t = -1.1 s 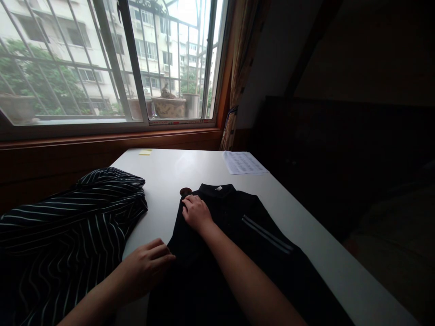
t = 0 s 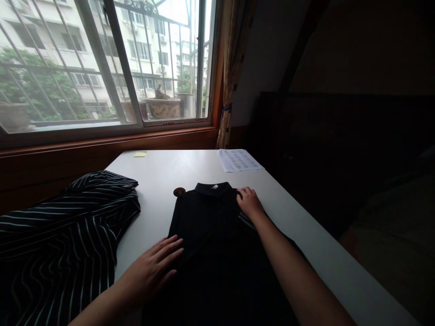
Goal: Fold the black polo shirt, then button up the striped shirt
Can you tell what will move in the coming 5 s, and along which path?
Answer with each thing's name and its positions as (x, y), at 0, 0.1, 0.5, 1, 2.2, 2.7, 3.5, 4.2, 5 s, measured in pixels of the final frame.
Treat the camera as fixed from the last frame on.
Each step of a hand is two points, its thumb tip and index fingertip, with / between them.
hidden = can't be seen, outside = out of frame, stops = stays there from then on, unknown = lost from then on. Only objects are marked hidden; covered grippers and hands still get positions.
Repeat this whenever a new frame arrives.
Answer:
left hand: (174, 271)/(186, 251) (177, 271)/(189, 251) (202, 223)/(201, 209) (211, 205)/(204, 193) (205, 203)/(202, 193) (204, 202)/(202, 192) (214, 212)/(219, 202) (212, 210)/(217, 202) (212, 210)/(217, 204)
right hand: (239, 195)/(236, 191) (239, 195)/(237, 191) (241, 196)/(239, 191) (243, 196)/(241, 191) (243, 195)/(240, 191) (242, 195)/(240, 191) (229, 204)/(222, 197) (232, 202)/(229, 205) (231, 203)/(229, 204)

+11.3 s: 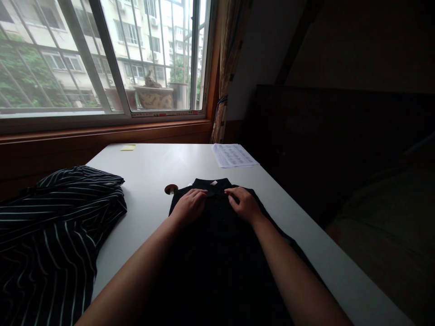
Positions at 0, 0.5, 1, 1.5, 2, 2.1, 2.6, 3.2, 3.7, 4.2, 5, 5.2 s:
black polo shirt: (218, 256) (218, 256) (218, 255) (218, 256) (219, 260) (219, 262) (221, 268) (221, 268) (222, 270) (220, 266) (212, 259) (211, 257)
left hand: (204, 201)/(209, 200) (205, 206)/(211, 204) (205, 206)/(211, 205) (205, 206)/(211, 205) (205, 207)/(211, 206) (205, 207)/(211, 206) (207, 210)/(214, 206) (168, 208)/(168, 195) (178, 199)/(177, 189) (168, 195)/(166, 184) (145, 192)/(143, 185) (145, 192)/(142, 185)
right hand: (231, 197)/(224, 193) (230, 200)/(223, 199) (230, 201)/(223, 201) (229, 201)/(223, 201) (227, 203)/(221, 203) (227, 204)/(221, 203) (263, 229)/(260, 215) (299, 255)/(296, 239) (312, 268)/(310, 255) (297, 252)/(291, 239) (264, 219)/(263, 207) (276, 233)/(276, 223)

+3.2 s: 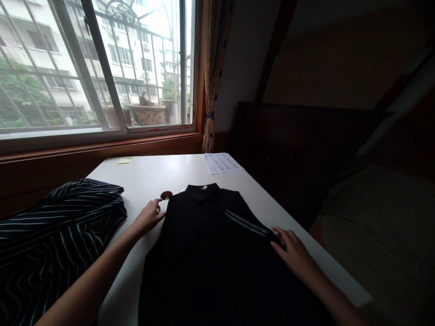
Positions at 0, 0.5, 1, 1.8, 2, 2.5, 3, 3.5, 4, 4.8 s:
black polo shirt: (213, 261) (213, 261) (211, 258) (204, 254) (205, 254) (207, 253) (223, 251) (214, 248) (211, 248) (211, 250)
left hand: (165, 211)/(164, 200) (173, 203)/(172, 194) (164, 200)/(162, 191) (143, 199)/(141, 193) (143, 198)/(140, 193) (143, 200)/(140, 194) (142, 218)/(141, 208) (121, 265)/(119, 241) (112, 261)/(117, 250) (146, 205)/(145, 207)
right hand: (274, 241)/(272, 229) (283, 249)/(283, 240) (272, 238)/(268, 229) (246, 214)/(246, 205) (256, 225)/(257, 218) (267, 232)/(269, 236) (263, 209)/(265, 211) (248, 200)/(251, 203) (244, 199)/(248, 201) (271, 205)/(274, 206)

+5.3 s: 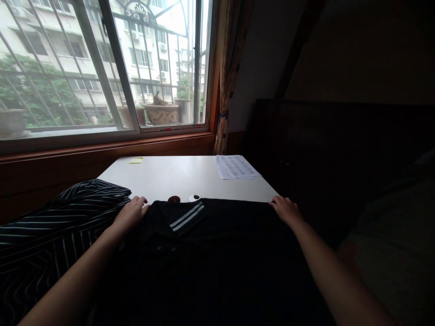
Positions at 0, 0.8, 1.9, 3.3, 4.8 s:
left hand: (149, 206)/(148, 205) (157, 198)/(155, 197) (204, 280)/(216, 251) unknown
right hand: (270, 203)/(272, 204) (271, 196)/(270, 193) (263, 218)/(266, 207) (229, 227)/(233, 212) (232, 286)/(233, 254)

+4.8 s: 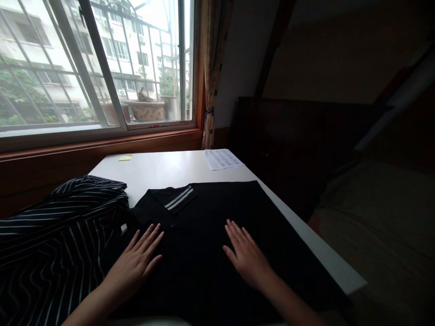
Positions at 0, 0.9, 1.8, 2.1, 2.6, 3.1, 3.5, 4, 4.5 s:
right hand: (225, 248)/(224, 226) (222, 265)/(222, 237) (239, 232)/(239, 212) (242, 225)/(243, 209) (266, 209)/(268, 202) (166, 244)/(167, 221) (208, 220)/(210, 205) (250, 205)/(250, 200) (200, 208)/(199, 196)

